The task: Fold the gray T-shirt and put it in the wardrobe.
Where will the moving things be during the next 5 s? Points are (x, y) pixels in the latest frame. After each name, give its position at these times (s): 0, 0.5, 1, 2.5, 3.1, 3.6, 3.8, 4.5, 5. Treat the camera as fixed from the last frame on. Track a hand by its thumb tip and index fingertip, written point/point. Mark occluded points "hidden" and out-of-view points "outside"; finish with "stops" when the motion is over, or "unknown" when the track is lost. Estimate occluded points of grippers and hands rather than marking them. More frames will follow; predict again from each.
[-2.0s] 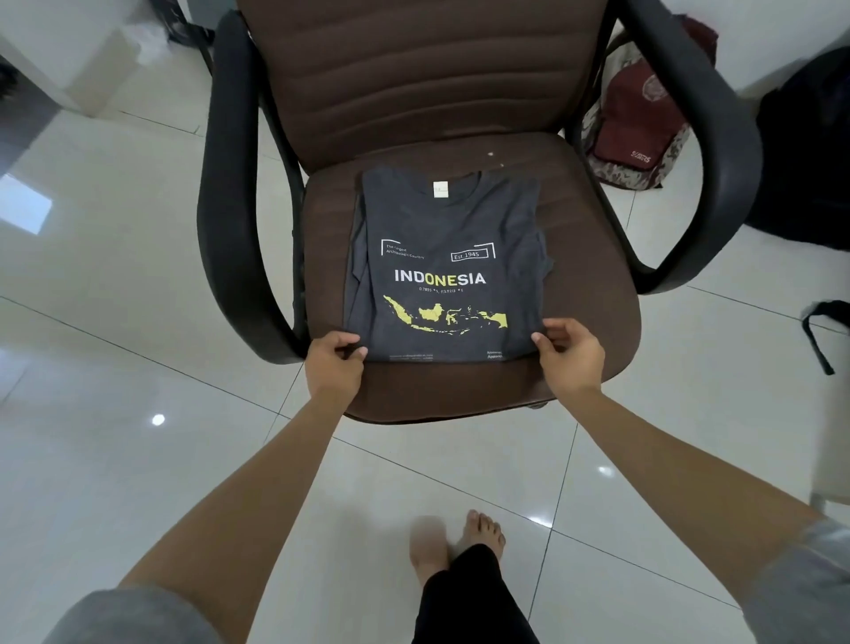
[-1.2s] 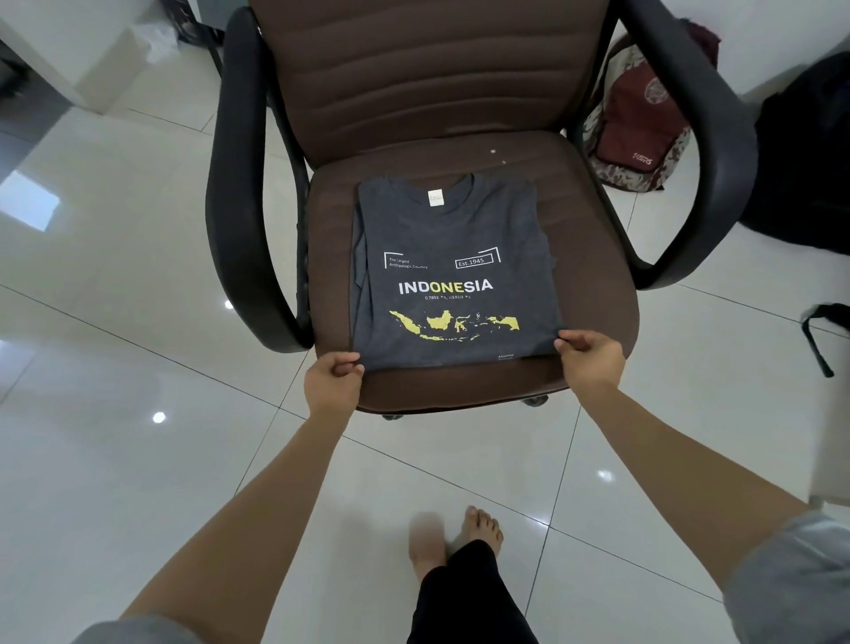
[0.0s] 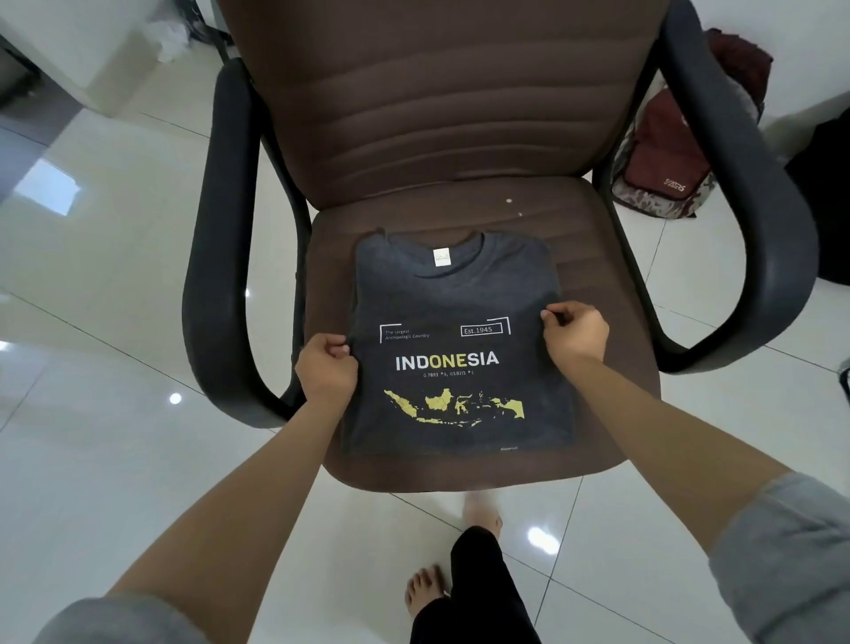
left hand: (337, 353)/(344, 342) (371, 273)/(367, 258) (390, 285)/(373, 270) unknown
right hand: (548, 314)/(548, 310) (534, 257)/(535, 252) (511, 280)/(532, 253) unknown

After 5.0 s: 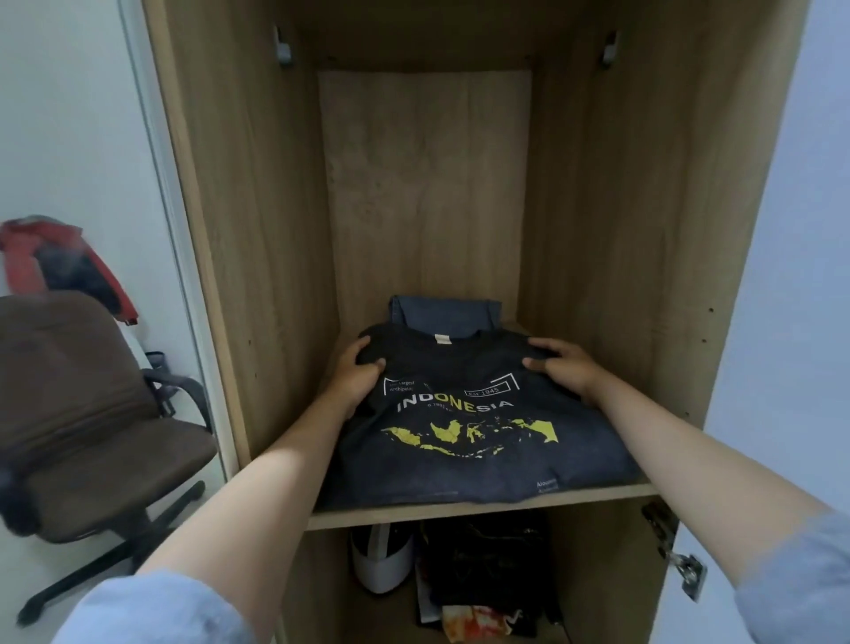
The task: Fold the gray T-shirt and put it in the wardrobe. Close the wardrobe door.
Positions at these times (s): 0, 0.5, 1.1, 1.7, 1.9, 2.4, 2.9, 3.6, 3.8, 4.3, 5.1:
gray Indonesia T-shirt: (457, 401) (470, 412) (489, 425) (483, 425) (483, 420) (481, 406) (493, 428) (476, 413) (471, 413) (465, 397) outside
left hand: (383, 358)/(371, 334) (392, 401)/(364, 382) (384, 456)/(390, 450) (388, 487)/(402, 474) (371, 459)/(408, 454) (415, 461)/(416, 420) (376, 486)/(408, 486) (451, 461)/(437, 408) (451, 414)/(413, 404) (439, 391)/(417, 357) outside/(673, 592)
right hand: (521, 360)/(526, 340) (551, 400)/(559, 368) (601, 410)/(590, 382) (570, 439)/(563, 419) (580, 445)/(567, 436) (545, 462)/(535, 433) (578, 453)/(588, 465) (507, 440)/(503, 400) (502, 405)/(517, 389) (470, 394)/(483, 352) outside/(832, 469)

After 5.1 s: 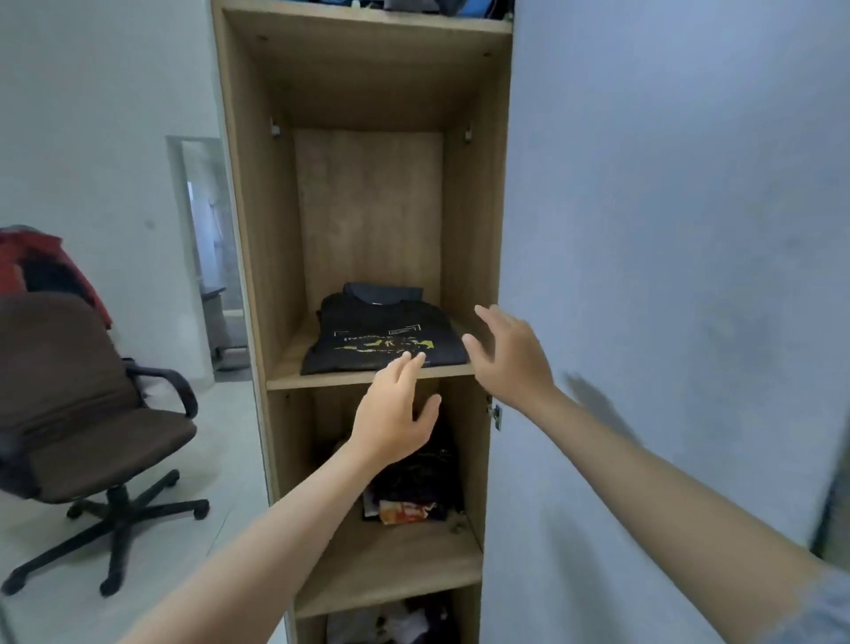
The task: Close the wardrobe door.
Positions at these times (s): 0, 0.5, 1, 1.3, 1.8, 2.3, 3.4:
white wardrobe door: (671, 319) (671, 319) (663, 315) (572, 354) (406, 330) (387, 310) (383, 309)
left hand: (439, 394)/(425, 349) (827, 580)/(828, 463) (830, 598)/(841, 479) (642, 598)/(617, 482) (308, 505)/(273, 414) (270, 422)/(245, 352) (272, 426)/(250, 354)
right hand: (464, 333)/(473, 304) outside (849, 369)/(841, 312) (632, 382)/(644, 294) (288, 400)/(296, 300) (271, 364)/(263, 286) (274, 359)/(265, 285)

